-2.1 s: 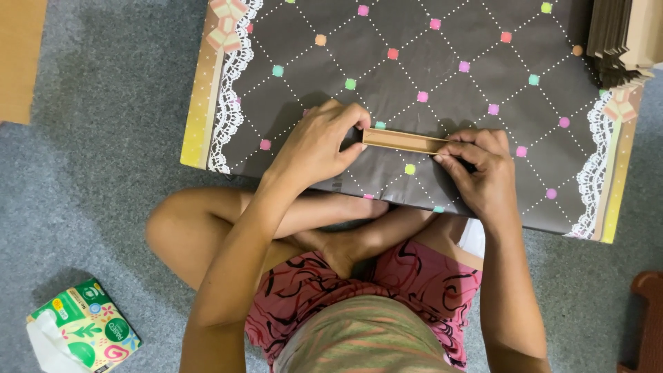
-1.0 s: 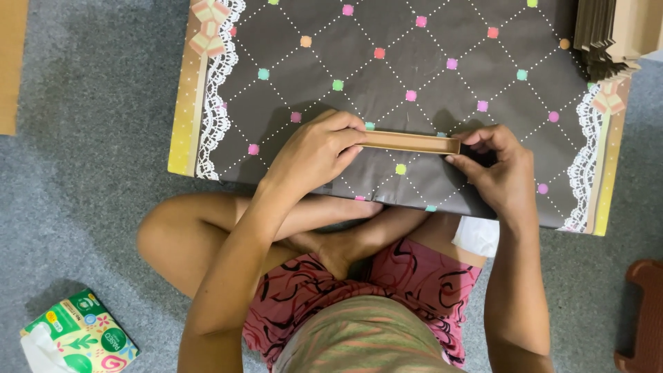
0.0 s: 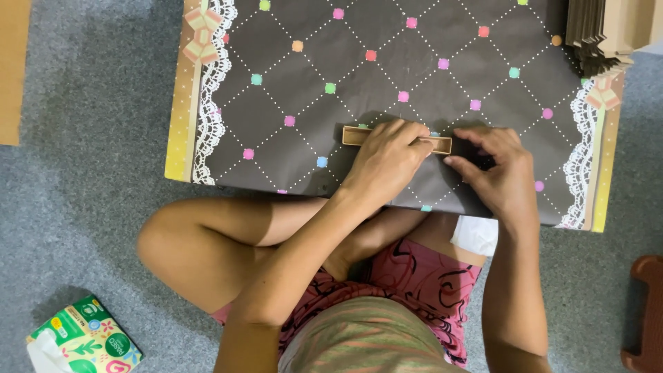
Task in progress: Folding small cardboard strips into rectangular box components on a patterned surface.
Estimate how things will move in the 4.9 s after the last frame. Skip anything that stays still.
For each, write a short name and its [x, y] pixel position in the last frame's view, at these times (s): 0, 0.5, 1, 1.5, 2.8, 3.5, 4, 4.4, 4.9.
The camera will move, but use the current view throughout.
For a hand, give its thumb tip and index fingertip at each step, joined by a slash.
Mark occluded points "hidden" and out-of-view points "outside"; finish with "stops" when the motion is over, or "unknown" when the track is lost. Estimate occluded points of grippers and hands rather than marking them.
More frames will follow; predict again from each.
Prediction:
left hand: [428, 148]/[423, 152] [428, 148]/[425, 150] [428, 149]/[426, 151] [423, 132]/[417, 134] [346, 147]/[346, 125] [365, 144]/[366, 143] [369, 145]/[370, 143] [390, 145]/[392, 146] [394, 143]/[394, 145]
right hand: [446, 160]/[457, 133] [445, 155]/[451, 136] [433, 154]/[434, 145] [435, 153]/[433, 147] [438, 150]/[436, 145] [435, 149]/[434, 143] [411, 149]/[409, 145] [419, 140]/[417, 132] [415, 141]/[416, 132]

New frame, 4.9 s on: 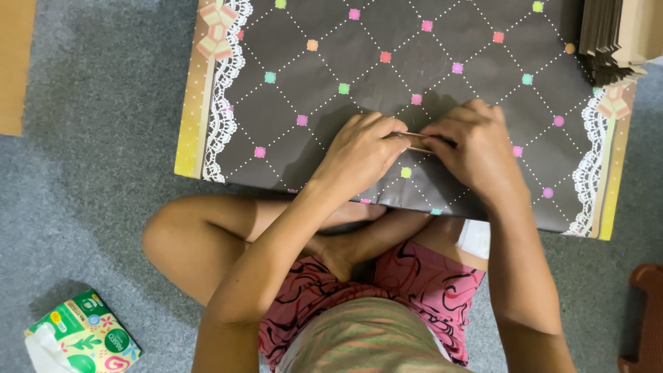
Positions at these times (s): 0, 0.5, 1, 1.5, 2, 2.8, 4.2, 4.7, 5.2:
left hand: [402, 145]/[403, 147] [404, 146]/[403, 147] [402, 145]/[402, 148] [388, 130]/[384, 135] [362, 152]/[360, 134] [367, 143]/[373, 143] [395, 146]/[397, 144] [395, 150]/[398, 144] [414, 146]/[417, 142]
right hand: [423, 144]/[425, 135] [457, 158]/[468, 134] [447, 156]/[448, 146] [449, 156]/[448, 150] [451, 153]/[448, 145] [435, 148]/[437, 142] [407, 151]/[408, 149] [431, 154]/[431, 151] [436, 156]/[435, 151]

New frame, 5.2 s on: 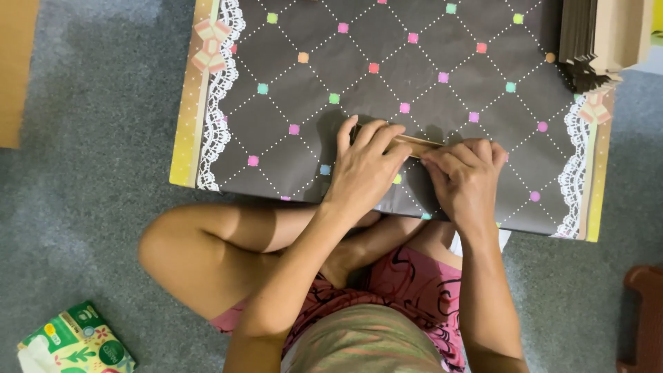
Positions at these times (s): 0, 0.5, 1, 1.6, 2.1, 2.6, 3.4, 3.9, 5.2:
narrow folded brown cardboard tray: [404, 146] [407, 143] [399, 139] [410, 127] [436, 134] [435, 156] [417, 149] [416, 146] [410, 143]
left hand: [404, 152]/[407, 149] [409, 151]/[411, 151] [413, 165]/[419, 164] [409, 170]/[414, 173] [404, 176]/[402, 163] [390, 164]/[396, 156] [385, 160]/[390, 151] [394, 152]/[397, 148] [362, 145]/[378, 108]
right hand: [426, 162]/[425, 157] [451, 170]/[441, 157] [433, 177]/[430, 172] [424, 182]/[431, 167] [418, 177]/[426, 177] [413, 164]/[413, 159] [427, 162]/[428, 158] [429, 161]/[433, 152] [440, 162]/[467, 154]

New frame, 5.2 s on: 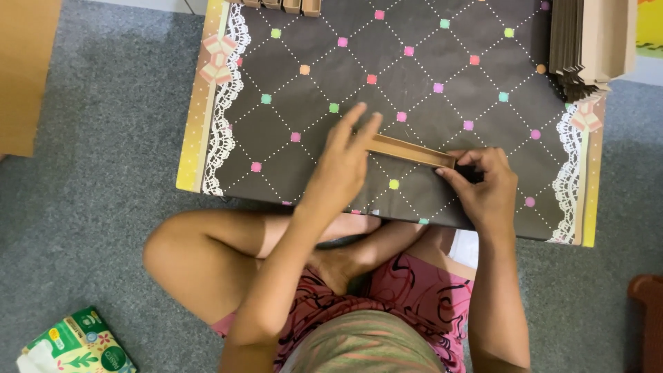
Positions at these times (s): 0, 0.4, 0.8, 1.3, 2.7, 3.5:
narrow folded brown cardboard tray: [408, 151] [406, 151] [410, 146] outside outside outside
left hand: [362, 153]/[376, 118] [356, 156]/[369, 126] [363, 149]/[373, 140] [294, 26]/[292, 20] [366, 44]/[366, 17] [532, 93]/[570, 49]
right hand: [438, 169]/[464, 161] [439, 168]/[463, 162] [450, 165]/[472, 152] [442, 168]/[460, 147] [440, 168]/[449, 151] [583, 53]/[576, 56]

